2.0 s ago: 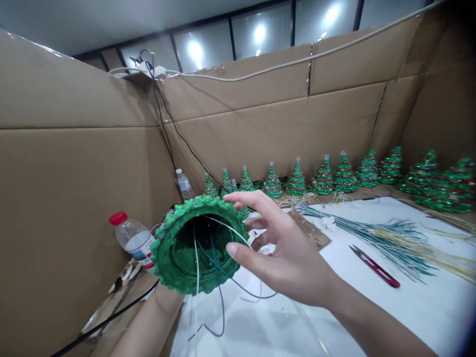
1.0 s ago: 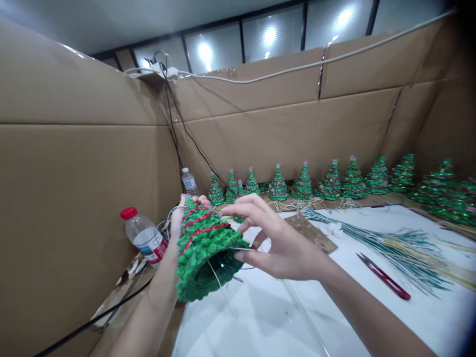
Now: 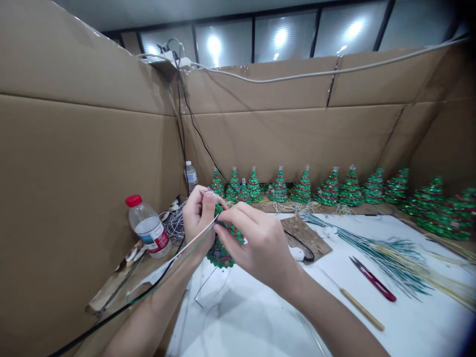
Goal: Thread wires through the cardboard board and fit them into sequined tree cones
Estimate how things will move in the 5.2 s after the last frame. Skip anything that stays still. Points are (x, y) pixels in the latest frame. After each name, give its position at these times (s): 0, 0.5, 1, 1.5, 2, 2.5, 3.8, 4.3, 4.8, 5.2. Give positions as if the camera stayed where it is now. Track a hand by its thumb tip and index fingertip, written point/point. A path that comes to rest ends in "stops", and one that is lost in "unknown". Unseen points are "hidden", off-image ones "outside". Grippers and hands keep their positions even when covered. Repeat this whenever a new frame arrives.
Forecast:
green decorated Christmas tree cone: (223, 243) (227, 246) (227, 245) (226, 248) (227, 249) (227, 249) (228, 252) (227, 252) (224, 253) (224, 255)
white and green wire pair: (178, 258) (188, 256) (190, 263) (190, 269) (192, 270) (194, 270) (229, 267) stops
left hand: (211, 190)/(217, 202) (214, 193)/(220, 205) (212, 191)/(220, 205) (213, 192)/(219, 207) (215, 192)/(220, 208) (217, 194)/(221, 209) (217, 187)/(217, 207) (221, 190)/(219, 211) (226, 192)/(224, 210) (225, 190)/(222, 211)
right hand: (221, 224)/(220, 227) (231, 219)/(226, 225) stops

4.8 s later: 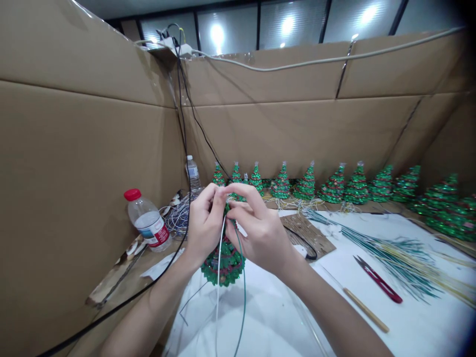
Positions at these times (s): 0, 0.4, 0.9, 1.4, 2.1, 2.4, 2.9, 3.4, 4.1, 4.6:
white and green wire pair: (229, 273) (229, 271) (228, 277) (232, 277) (237, 274) (230, 278) (281, 266) (268, 269) (275, 272) (270, 269)
right hand: (231, 217)/(226, 225) (232, 219)/(228, 223) (234, 216)/(226, 223) (229, 219)/(222, 216) (230, 222)/(227, 219) (228, 221)/(222, 227) (238, 216)/(235, 219) (235, 218)/(232, 228) stops

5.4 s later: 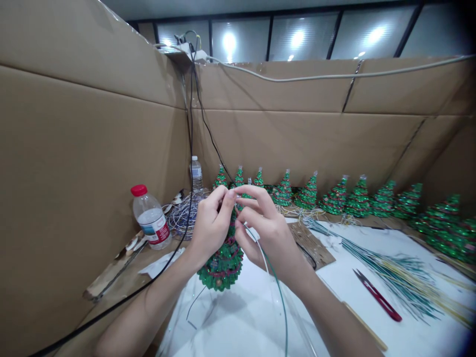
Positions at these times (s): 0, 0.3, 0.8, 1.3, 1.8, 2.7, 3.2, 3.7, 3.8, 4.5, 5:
white and green wire pair: (270, 270) (259, 265) (262, 263) (251, 255) (249, 250) (267, 245) (244, 229) (237, 217) (235, 213) hidden hidden
right hand: (240, 222)/(237, 231) (237, 224)/(240, 232) (238, 223)/(240, 232) (233, 226)/(239, 232) (235, 223)/(238, 231) (238, 217)/(236, 223) (236, 221)/(233, 224) (234, 218)/(237, 223) (237, 219)/(239, 223) (241, 217)/(238, 220) (237, 221)/(235, 221)

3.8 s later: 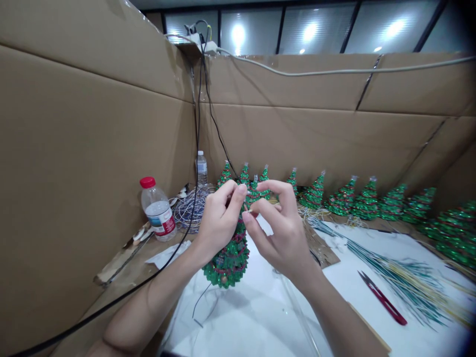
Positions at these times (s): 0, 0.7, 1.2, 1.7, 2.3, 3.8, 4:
right hand: (248, 215)/(250, 219) (253, 213)/(250, 216) (248, 217)/(247, 217) (248, 216)/(246, 220) (248, 219)/(248, 227) (240, 223)/(255, 219) (241, 225)/(254, 219)

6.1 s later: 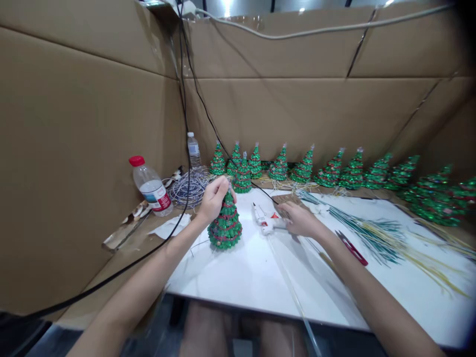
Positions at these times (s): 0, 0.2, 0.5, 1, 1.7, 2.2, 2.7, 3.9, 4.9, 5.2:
green decorated Christmas tree cone: (225, 222) (234, 225) (240, 226) (243, 227) (241, 226) (238, 223) stops
white hot glue gun: (266, 221) (266, 221) (270, 222) (286, 202) (281, 210) (285, 224) (278, 231) stops
left hand: (230, 180)/(231, 195) (233, 188)/(234, 200) (240, 193)/(239, 199) (241, 206)/(241, 199) (240, 206)/(240, 200) (243, 217)/(240, 199) stops
right hand: (292, 225)/(276, 211) (288, 228)/(273, 217) (289, 222)/(277, 212) (290, 211)/(289, 202) (280, 215)/(279, 215) (279, 226)/(282, 225) (278, 229)/(276, 225) stops

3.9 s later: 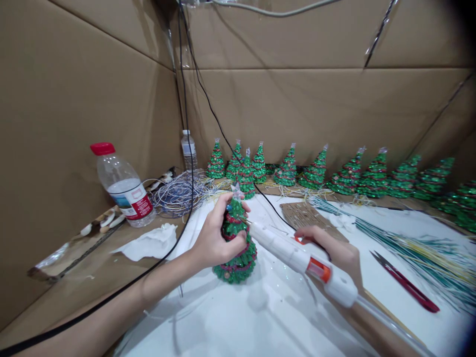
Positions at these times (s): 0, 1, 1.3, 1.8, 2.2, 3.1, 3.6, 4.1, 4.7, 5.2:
white hot glue gun: (301, 260) (303, 260) (304, 260) (304, 259) (308, 249) (310, 252) (310, 251) (310, 251) (307, 240) (315, 243)

